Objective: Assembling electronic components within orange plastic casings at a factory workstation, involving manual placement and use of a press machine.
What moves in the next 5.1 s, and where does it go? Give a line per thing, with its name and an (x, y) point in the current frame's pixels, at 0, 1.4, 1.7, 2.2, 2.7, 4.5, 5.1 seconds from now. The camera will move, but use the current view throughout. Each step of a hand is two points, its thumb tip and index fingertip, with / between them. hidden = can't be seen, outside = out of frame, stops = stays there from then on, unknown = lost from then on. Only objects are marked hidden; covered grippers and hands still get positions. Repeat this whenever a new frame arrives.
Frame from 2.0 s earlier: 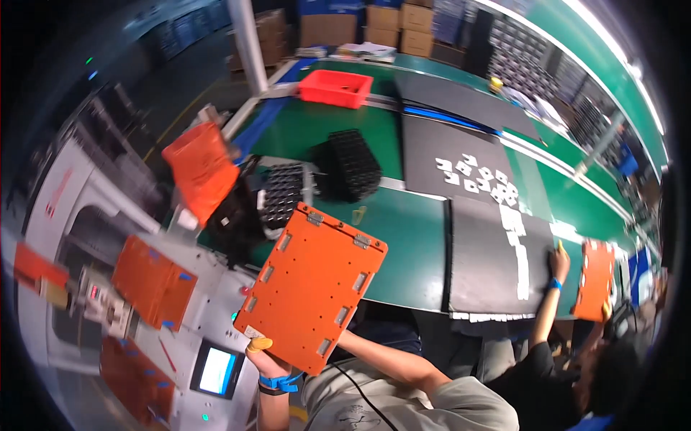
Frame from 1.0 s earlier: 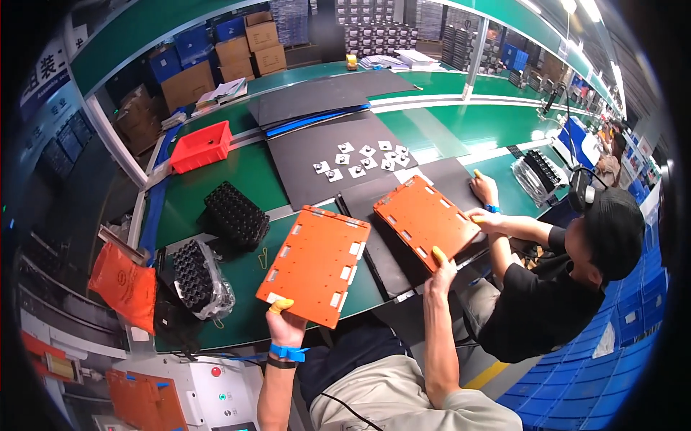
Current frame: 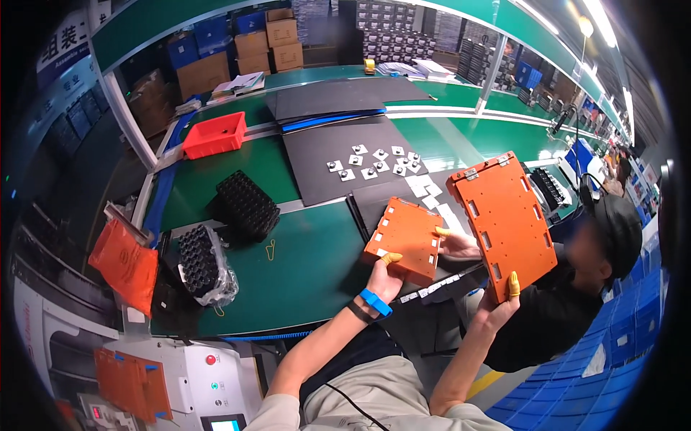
orange hinged fixture case: (503, 224) outside outside outside outside outside outside
left hand: (397, 255)/(402, 246) outside outside outside unknown
right hand: (516, 276)/(511, 267) (196, 429)/(181, 419) outside/(173, 427) (180, 410)/(167, 401) (150, 421)/(143, 417) outside outside

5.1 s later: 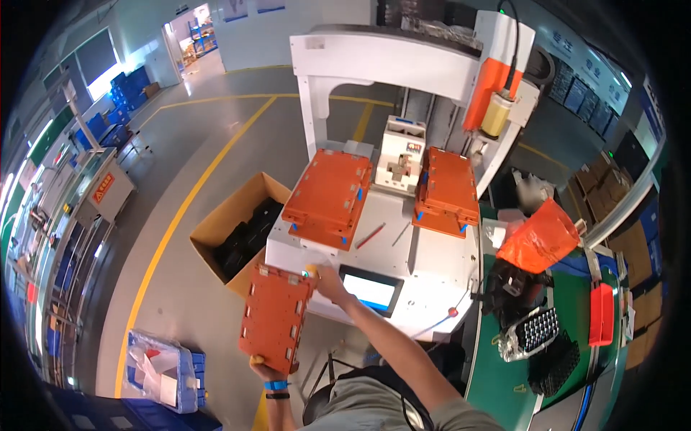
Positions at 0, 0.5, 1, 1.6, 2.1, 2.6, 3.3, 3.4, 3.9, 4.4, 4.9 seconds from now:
orange hinged fixture case: (275, 318) (295, 321) (334, 310) (505, 398) (496, 427) outside outside outside (499, 429) stops
left hand: (259, 355)/(264, 332) (267, 353)/(274, 334) (289, 334)/(313, 321) (482, 386)/(491, 388) (474, 415)/(480, 418) (484, 413)/(492, 404) (467, 420)/(480, 410) (468, 419)/(480, 408) (461, 424)/(474, 412) (472, 420)/(484, 408) (511, 415)/(509, 405)
right hand: (307, 275)/(309, 268) (338, 275)/(318, 266) (344, 310)/(342, 291) outside outside/(482, 430) outside outside outside outside/(539, 430) outside outside

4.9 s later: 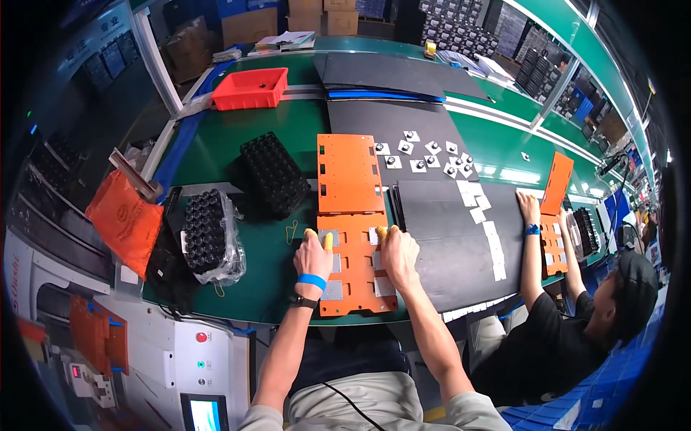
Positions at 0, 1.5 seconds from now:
small gray square components: (356, 262) (344, 280)
left hand: (328, 235)/(313, 239) (357, 262)/(371, 283)
right hand: (385, 234)/(391, 235) (359, 271)/(361, 259)

